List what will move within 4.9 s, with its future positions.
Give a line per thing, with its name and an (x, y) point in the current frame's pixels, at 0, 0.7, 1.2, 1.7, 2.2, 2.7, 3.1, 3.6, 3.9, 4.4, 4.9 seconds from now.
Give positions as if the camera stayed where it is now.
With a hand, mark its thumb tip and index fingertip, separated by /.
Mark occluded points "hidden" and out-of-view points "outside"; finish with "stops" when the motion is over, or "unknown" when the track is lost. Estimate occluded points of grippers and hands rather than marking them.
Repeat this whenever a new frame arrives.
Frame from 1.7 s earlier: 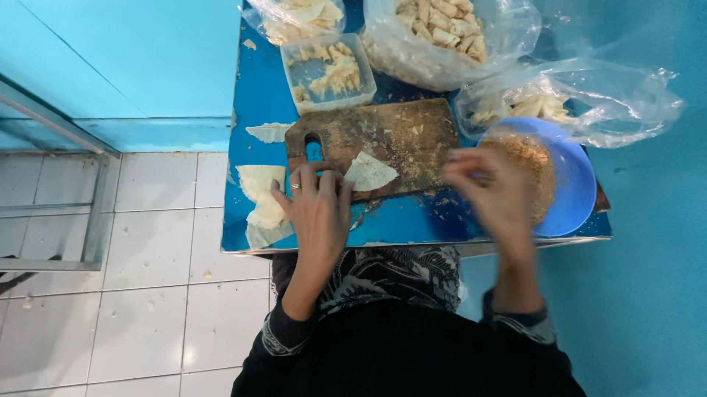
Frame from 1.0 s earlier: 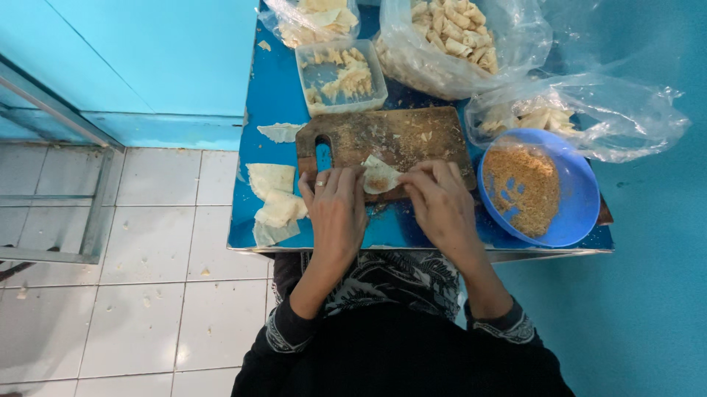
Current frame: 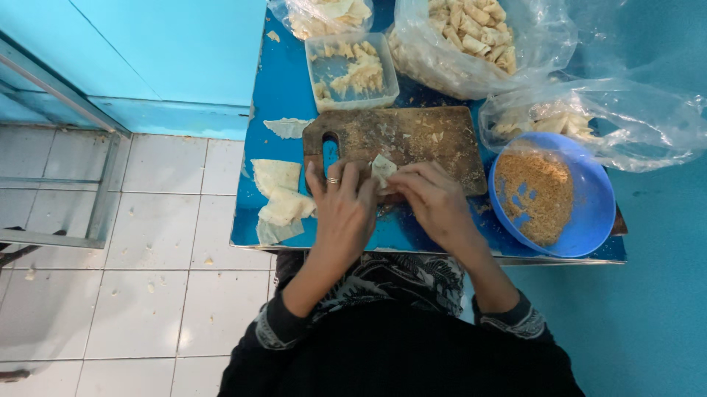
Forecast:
left hand: (372, 193)/(373, 181) (376, 174)/(370, 168) (377, 174)/(373, 163) (369, 183)/(373, 173) (375, 178)/(369, 166) (378, 179)/(374, 175) (359, 177)/(362, 168) (368, 177)/(366, 175) (366, 185)/(370, 172) (356, 175)/(359, 147) (285, 186)/(280, 167)
right hand: (399, 190)/(393, 176) (392, 191)/(395, 180) (390, 181)/(399, 171) (391, 186)/(394, 177) (386, 185)/(390, 173) (388, 182)/(392, 171) (386, 167)/(392, 164) (387, 178)/(391, 170) (386, 181)/(393, 173) (390, 166)/(395, 165) (387, 174)/(392, 168)

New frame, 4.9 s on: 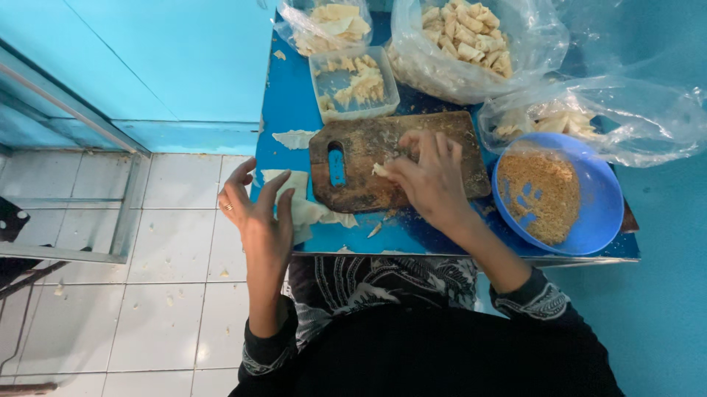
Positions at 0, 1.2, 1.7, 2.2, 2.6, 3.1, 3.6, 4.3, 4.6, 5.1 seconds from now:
thin pale pastry wrapper: hidden (287, 183) (324, 190) (369, 164) (393, 175) (377, 181) (375, 211) (379, 218) (379, 212) (395, 199)
small stack of pastry wrappers: (308, 214) (308, 214) (308, 214) (311, 208) (311, 202) (292, 222) stops
left hand: (291, 193)/(287, 175) (279, 202)/(276, 195) (313, 197)/(311, 180) (295, 195)/(303, 180) (301, 200)/(302, 186) (367, 200)/(359, 197) (381, 204)/(386, 195) (380, 211)/(377, 182) (372, 208)/(369, 204) (393, 192)/(395, 185)
right hand: (389, 178)/(393, 172) (329, 212)/(319, 169) (338, 191)/(327, 164) (375, 168)/(376, 141) (399, 177)/(391, 139) (388, 183)/(384, 143) (416, 187)/(421, 165) (379, 214)/(373, 185) (385, 203)/(386, 174) (411, 188)/(411, 138)

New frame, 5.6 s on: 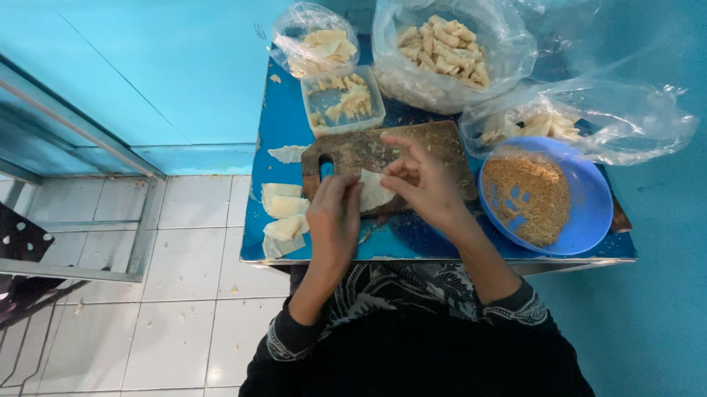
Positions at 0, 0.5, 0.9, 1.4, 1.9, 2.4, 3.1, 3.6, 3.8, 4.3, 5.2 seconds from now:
left hand: (358, 186)/(355, 178) (374, 206)/(364, 198) (372, 211)/(362, 203) (371, 210)/(364, 202) (377, 209)/(370, 203) (356, 208)/(350, 198) (351, 205)/(342, 203) (345, 204)/(339, 204) (345, 204)/(338, 204) (344, 205)/(336, 205) (357, 196)/(354, 190)
right hand: (383, 181)/(384, 140) (354, 143)/(343, 118) (346, 134)/(345, 126) (378, 205)/(356, 177) (464, 210)/(428, 187) (527, 233)/(514, 176) (535, 230)/(530, 195) (431, 192)/(436, 160) (362, 199)/(356, 172) (388, 202)/(393, 188) (387, 189)/(390, 174)

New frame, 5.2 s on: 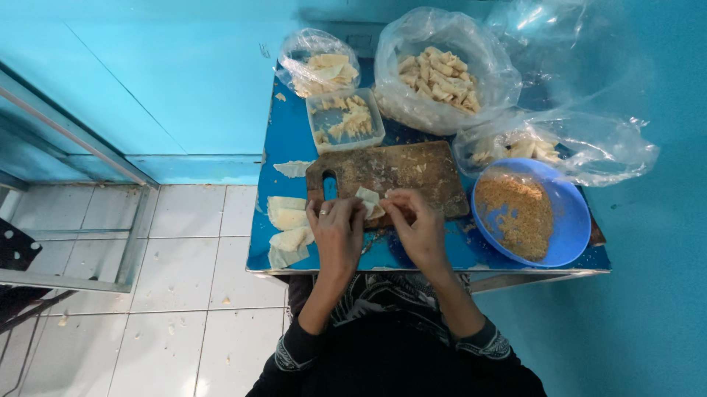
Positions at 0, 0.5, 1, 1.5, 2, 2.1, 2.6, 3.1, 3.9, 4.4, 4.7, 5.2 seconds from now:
thin pale pastry wrapper: (369, 203) (367, 200) (366, 197) (365, 197) (363, 194) (364, 193) (363, 193) (361, 193) (368, 218) hidden hidden hidden
thin pale pastry wrapper: hidden hidden hidden hidden hidden hidden hidden hidden hidden hidden (307, 188) (347, 202)
left hand: (361, 211)/(359, 205) (360, 219)/(358, 212) (361, 204)/(355, 196) (360, 208)/(355, 206) (360, 200)/(358, 196) (360, 198)/(358, 195) (360, 197)/(354, 184) (337, 195)/(329, 181) (276, 216)/(268, 206) (290, 214)/(285, 210) (294, 194)/(294, 190) (348, 202)/(335, 163)
right hand: (389, 205)/(391, 191) (378, 210)/(373, 199) (372, 205)/(377, 200) (370, 207)/(373, 198) (371, 203)/(374, 193) (371, 204)/(374, 196) (371, 199)/(375, 193) (368, 187)/(374, 185) (371, 211)/(374, 207) (448, 77)/(460, 58) (382, 171)/(378, 147) (361, 209)/(360, 166)

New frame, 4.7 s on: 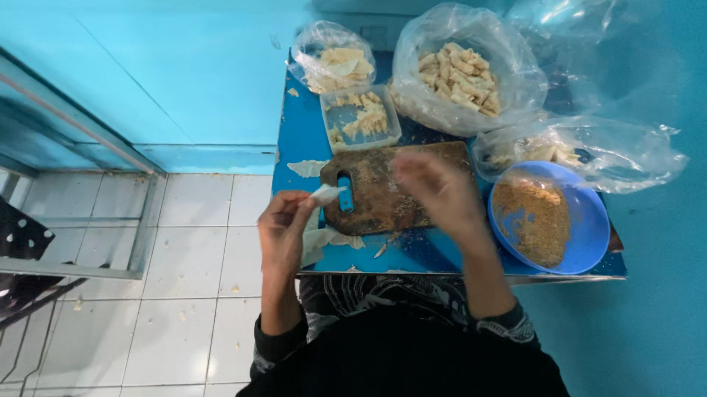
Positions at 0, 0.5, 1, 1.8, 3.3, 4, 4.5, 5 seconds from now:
thin pale pastry wrapper: (325, 194) (368, 210) (380, 199) (382, 199) (369, 192) (374, 188) (374, 188) (380, 184)
pale pastry wrapper piece: hidden hidden hidden hidden (301, 206) (407, 196) (376, 210) (382, 203)
small stack of pastry wrappers: (316, 239) (316, 239) (316, 239) (316, 239) (301, 217) (310, 219) (315, 225) (320, 230)
left hand: (312, 201)/(312, 196) (367, 211)/(354, 171) (383, 217)/(361, 165) (368, 215)/(374, 178) (290, 215)/(294, 219) (314, 225)/(304, 231) (370, 205)/(362, 168) (372, 194)/(370, 173)
right hand: (403, 180)/(399, 155) (381, 218)/(379, 174) (390, 208)/(389, 178) (388, 204)/(391, 167) (370, 214)/(367, 198) (409, 201)/(409, 168) (384, 207)/(381, 177) (389, 202)/(389, 173)

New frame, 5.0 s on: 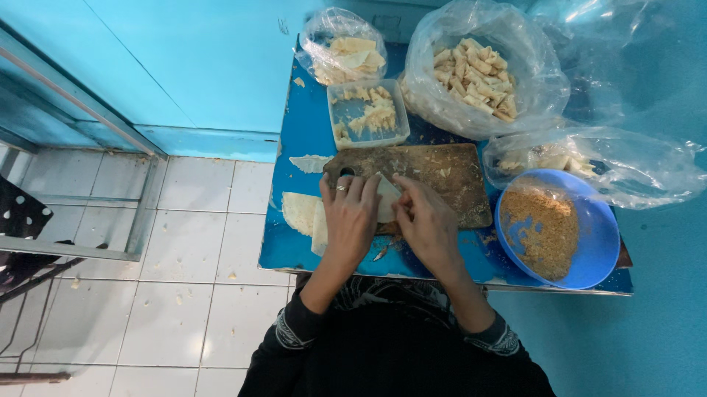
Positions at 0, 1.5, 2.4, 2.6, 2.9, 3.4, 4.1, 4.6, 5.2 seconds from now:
thin pale pastry wrapper: (386, 187) (382, 194) (383, 194) (371, 192) (383, 195) stops
left hand: (376, 196)/(376, 175) (373, 227)/(381, 207) (372, 230)/(383, 208) (376, 228)/(385, 209) (373, 225)/(389, 199) (363, 220)/(364, 204) (369, 219)/(358, 209) (364, 215)/(358, 212) (376, 213)/(375, 206)
right hand: (394, 206)/(396, 176) (400, 174)/(384, 164) (395, 153)/(374, 121) (384, 159)/(382, 133) (492, 210)/(473, 187) (578, 252)/(565, 220) (541, 247)/(547, 233) (387, 213)/(391, 196) (414, 214)/(410, 203)

